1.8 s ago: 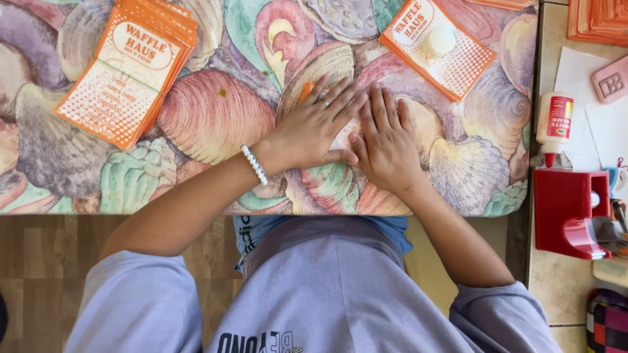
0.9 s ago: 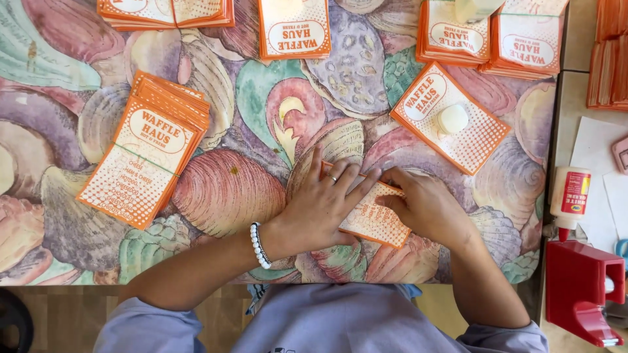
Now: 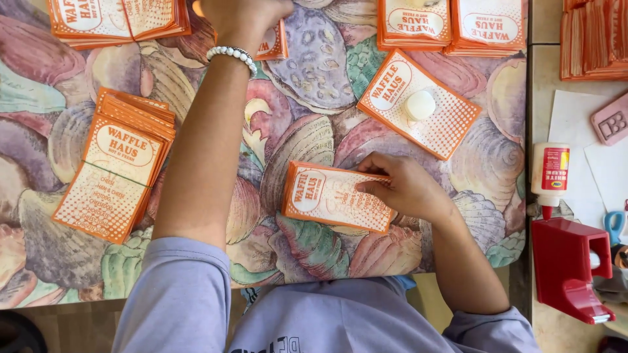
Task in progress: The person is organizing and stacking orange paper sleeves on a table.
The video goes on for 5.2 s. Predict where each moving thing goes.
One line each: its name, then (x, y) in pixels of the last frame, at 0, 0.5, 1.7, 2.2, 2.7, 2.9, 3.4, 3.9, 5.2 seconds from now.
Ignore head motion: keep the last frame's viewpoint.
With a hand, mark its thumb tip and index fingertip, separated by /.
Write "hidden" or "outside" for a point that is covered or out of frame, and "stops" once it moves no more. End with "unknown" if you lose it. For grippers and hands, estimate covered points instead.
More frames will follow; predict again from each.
small stack of orange paper sleeves: (339, 198) (365, 160) (352, 150) (321, 179) (336, 173) (336, 173) (354, 50) (322, 17) (309, 37)
bundle of orange sleeves with green rubber band: (115, 167) (115, 167) (115, 167) (115, 167) (115, 167) (115, 167) (115, 167) (121, 152) (309, 123)
left hand: (322, 3)/outside (333, 55)/(335, 50) (344, 144)/(341, 135) (336, 157)/(347, 161) (314, 215)/(367, 146) (305, 203)/(364, 151) (303, 164)/(262, 46) (171, 198)/(76, 129) (305, 167)/(268, 101)
right hand: (359, 187)/(361, 171) (396, 162)/(403, 149) (389, 145)/(371, 123) (382, 177)/(391, 108) (371, 163)/(377, 114) (372, 176)/(365, 160) (383, 94)/(391, 92) (353, 20)/outside (334, 189)/(377, 81)

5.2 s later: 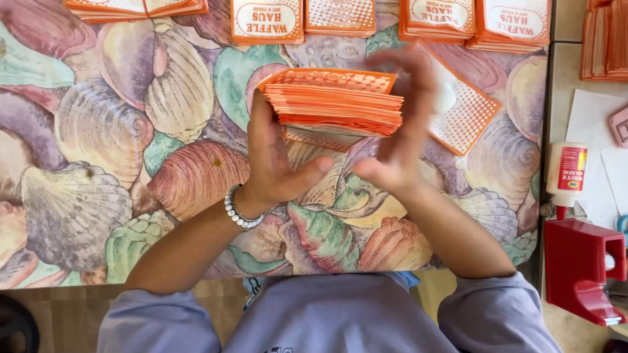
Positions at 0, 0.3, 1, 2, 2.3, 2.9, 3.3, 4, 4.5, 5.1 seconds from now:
bundle of orange sleeves with green rubber band: (332, 110) (314, 110) (325, 132) (301, 138) (306, 135) (294, 133) (287, 129) (297, 127) (315, 148) (278, 133)
left hand: (327, 154)/(293, 83) (322, 144)/(303, 107) (332, 151)/(327, 125) (302, 212)/(340, 149) (296, 199)/(325, 150) (302, 198)/(326, 144) (282, 196)/(300, 150) (308, 216)/(331, 139) (309, 225)/(340, 150) (241, 169)/(324, 105)
right hand: (357, 178)/(411, 66) (299, 155)/(325, 58) (337, 121)/(340, 103) (312, 182)/(336, 90) (320, 152)/(381, 61) (339, 132)/(364, 108) (346, 137)/(353, 130) (334, 171)/(381, 134) (319, 196)/(323, 163) (310, 200)/(322, 191)

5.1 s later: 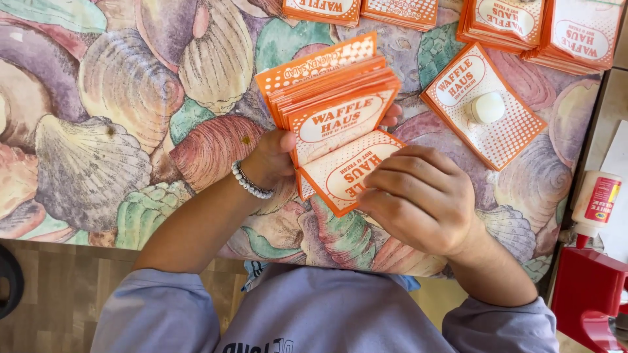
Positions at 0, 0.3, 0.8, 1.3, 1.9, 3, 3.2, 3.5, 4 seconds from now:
bundle of orange sleeves with green rubber band: (336, 123) (336, 119) (356, 149) (357, 145) (359, 146) (356, 140) (356, 138) (359, 140) (345, 133)
left hand: (293, 155)/(380, 99) (279, 145)/(370, 101) (306, 191)/(380, 139) (306, 180)/(375, 132) (312, 182)/(377, 135) (347, 204)/(377, 141) (350, 202)/(375, 143) (358, 201)/(385, 130) (336, 153)/(316, 156)
right hand: (357, 199)/(371, 191) (365, 176)/(373, 144) (370, 193)/(357, 168) (371, 197)/(373, 197) (368, 214)/(373, 211) (400, 156)/(380, 169) (405, 148)/(385, 163) (412, 140)/(391, 160) (458, 134)/(449, 142)

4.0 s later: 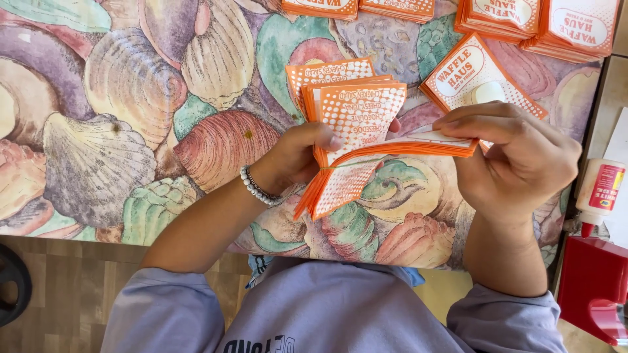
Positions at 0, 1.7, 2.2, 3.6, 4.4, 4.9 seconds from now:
bundle of orange sleeves with green rubber band: (345, 127) (191, 41) (158, 90) stops
loose batch of orange sleeves with flavor list: (407, 150) (532, 77) (411, 158) (382, 131) (380, 124) (394, 129)
left hand: (337, 146)/(317, 150) (218, 94)/outside (417, 174)/(425, 122) (369, 126)/(370, 113) (370, 127)/(376, 108) (374, 132)/(381, 118)
right hand: (456, 119)/(448, 128) (602, 71)/outside (433, 124)/(440, 120) (441, 137)/(449, 133) (463, 125)/(470, 124) (434, 138)/(441, 129)

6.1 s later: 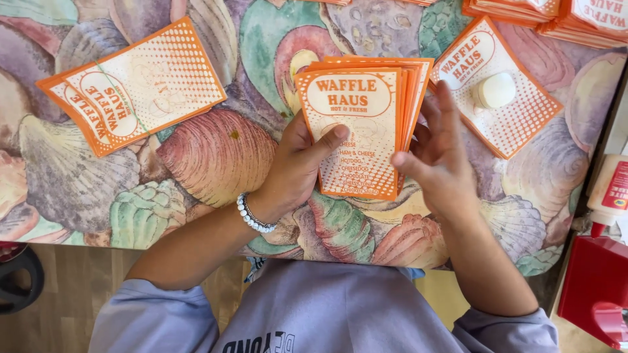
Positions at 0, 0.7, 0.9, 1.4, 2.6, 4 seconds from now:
bundle of orange sleeves with green rubber band: (135, 88) (135, 88) (135, 88) (121, 91) (219, 82) (250, 48)
loose batch of orange sleeves with flavor list: (358, 127) (330, 143) (320, 149) stops
small white round container: (496, 91) (472, 140) (462, 155) (461, 158) (465, 166) (465, 166)
left hand: (350, 122)/(349, 103) (316, 134)/(310, 97) (283, 126)/(273, 65) (185, 94)/(192, 89) (260, 108)/(194, 2) (185, 55)/(191, 44)
right hand: (385, 158)/(437, 82) (455, 151)/(467, 127) (447, 166)/(461, 141) (447, 167)/(462, 142) (297, 149)/(352, 24) (304, 45)/(318, 9)

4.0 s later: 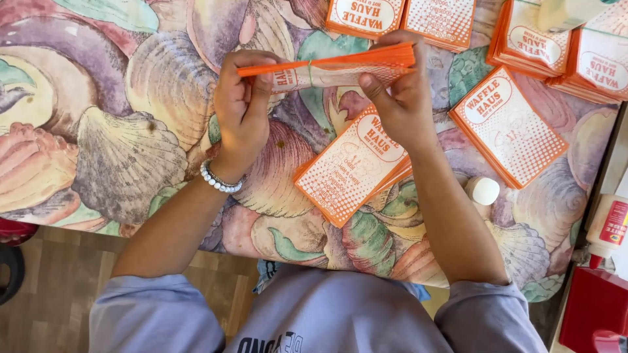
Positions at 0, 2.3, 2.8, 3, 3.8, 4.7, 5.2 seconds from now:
bundle of orange sleeves with green rubber band: (326, 71) outside (230, 97) stops
stack of orange Waffle Haus sleeves: (508, 127) (511, 125) (505, 120) (550, 102) (451, 101) (458, 102) (458, 96)
left hand: (265, 70)/(271, 61) outside (166, 53)/(138, 34) (377, 108)/(354, 50) (441, 119)/(423, 137) (450, 127)/(412, 143) (437, 117)/(416, 138)
right hand: (362, 72)/(382, 45) (488, 163)/(537, 82) (516, 118)/(525, 113) (551, 106)/(567, 83) (492, 107)/(525, 84) (466, 105)/(532, 55) (434, 136)/(492, 91)

